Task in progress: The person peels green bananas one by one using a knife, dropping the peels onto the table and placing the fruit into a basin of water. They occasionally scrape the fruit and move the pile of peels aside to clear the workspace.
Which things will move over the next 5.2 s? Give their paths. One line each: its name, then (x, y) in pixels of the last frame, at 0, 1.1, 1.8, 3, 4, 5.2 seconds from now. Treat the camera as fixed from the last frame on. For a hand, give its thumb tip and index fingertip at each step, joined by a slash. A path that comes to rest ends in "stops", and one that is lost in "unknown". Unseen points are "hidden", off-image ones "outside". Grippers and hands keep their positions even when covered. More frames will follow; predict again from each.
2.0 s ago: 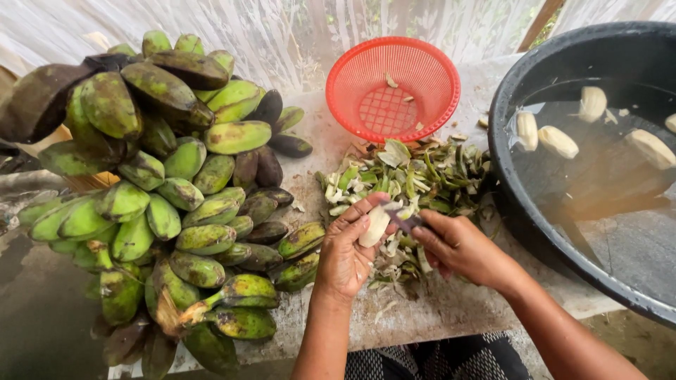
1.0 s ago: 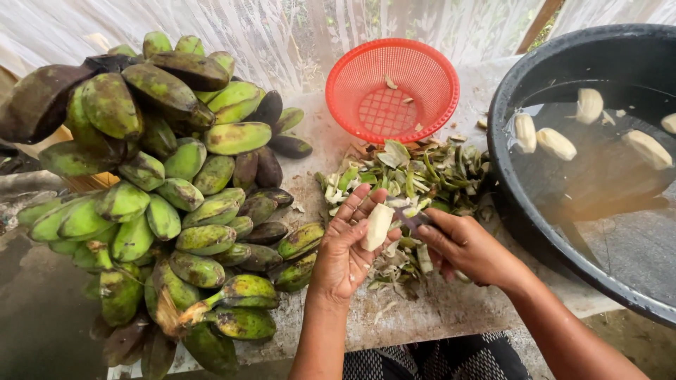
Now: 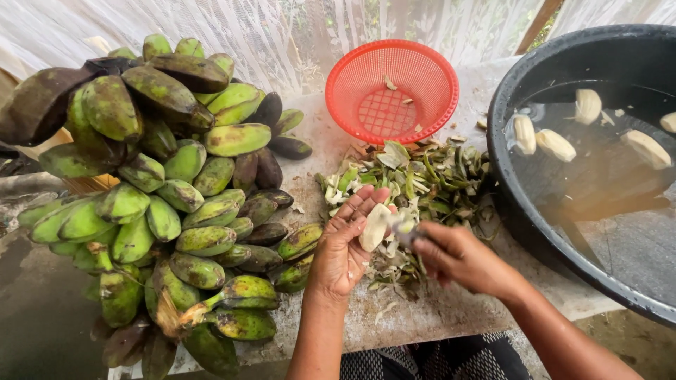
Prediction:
kitchen knife: (410, 233) (412, 224) (406, 252) (397, 265) (400, 246) (443, 259)
peeled pale banana: (375, 227) (378, 229) (372, 237) (372, 229) (374, 230) (351, 217)
left hand: (363, 216)/(371, 188) (363, 212)/(376, 195) (369, 226)/(374, 191) (365, 215)/(372, 190) (365, 215)/(364, 194) (375, 221)/(308, 184)
right hand: (414, 243)/(412, 252) (416, 233)/(420, 242) (409, 258)/(414, 273) (399, 275)/(405, 281) (405, 258)/(415, 255) (433, 251)/(410, 227)

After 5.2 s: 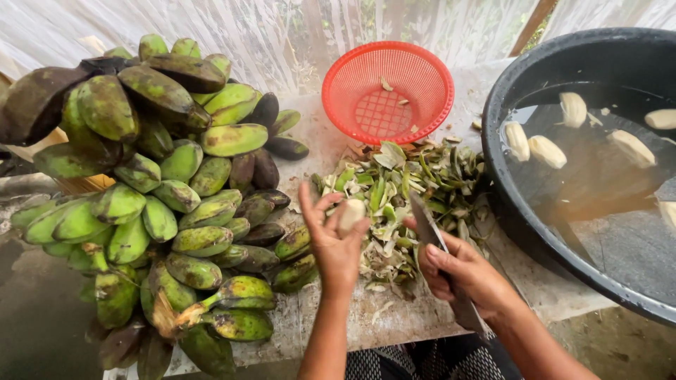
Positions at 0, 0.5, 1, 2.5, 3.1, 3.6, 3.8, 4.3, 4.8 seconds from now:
kitchen knife: (441, 256) (496, 230) (571, 223) (409, 219) (399, 249) (401, 253) (401, 256) (422, 264) (397, 243)
peeled pale banana: (351, 215) (465, 209) hidden (661, 134) stops
green banana with dark spots: (295, 242) (295, 242) (306, 228) (389, 238) (364, 217) (364, 217) (364, 221) (370, 219) (361, 218)
left hand: (374, 219)/(308, 182) (396, 247)/(388, 209) (318, 238)/(311, 216) (368, 227)/(366, 196) (350, 216)/(352, 187) (344, 210)/(347, 184) (347, 213)/(353, 189) (352, 215)/(351, 187) (351, 217)/(347, 185)
right hand: (431, 249)/(408, 226) (477, 217)/(476, 203) (643, 187)/(548, 158) (413, 236)/(404, 201) (404, 269)/(389, 230) (400, 269)/(385, 213) (403, 275)/(383, 219) (409, 246)/(396, 221) (395, 258)/(383, 212)

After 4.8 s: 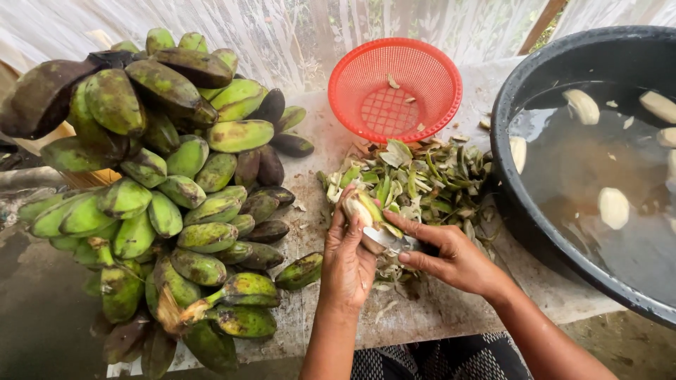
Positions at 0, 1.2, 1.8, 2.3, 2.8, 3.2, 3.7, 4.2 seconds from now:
kitchen knife: (401, 244) (417, 248) (412, 243) (418, 255) (430, 237) (409, 251) (401, 244) (416, 261)
green banana with dark spots: (367, 218) (377, 209) (378, 211) (379, 219) (377, 223) (369, 216) (368, 221) (372, 222)
left hand: (355, 218)/(352, 186) (386, 223)/(370, 188) (390, 227)/(374, 193) (393, 229)/(370, 201) (376, 232)/(365, 197) (360, 219)/(353, 185) (360, 224)/(351, 189) (371, 234)/(358, 196)
right hand: (399, 259)/(388, 213) (405, 232)/(392, 196) (400, 242)/(389, 198) (402, 226)/(386, 206) (420, 211)/(403, 210) (401, 255)/(391, 210) (400, 250)/(389, 220) (406, 239)/(386, 218)

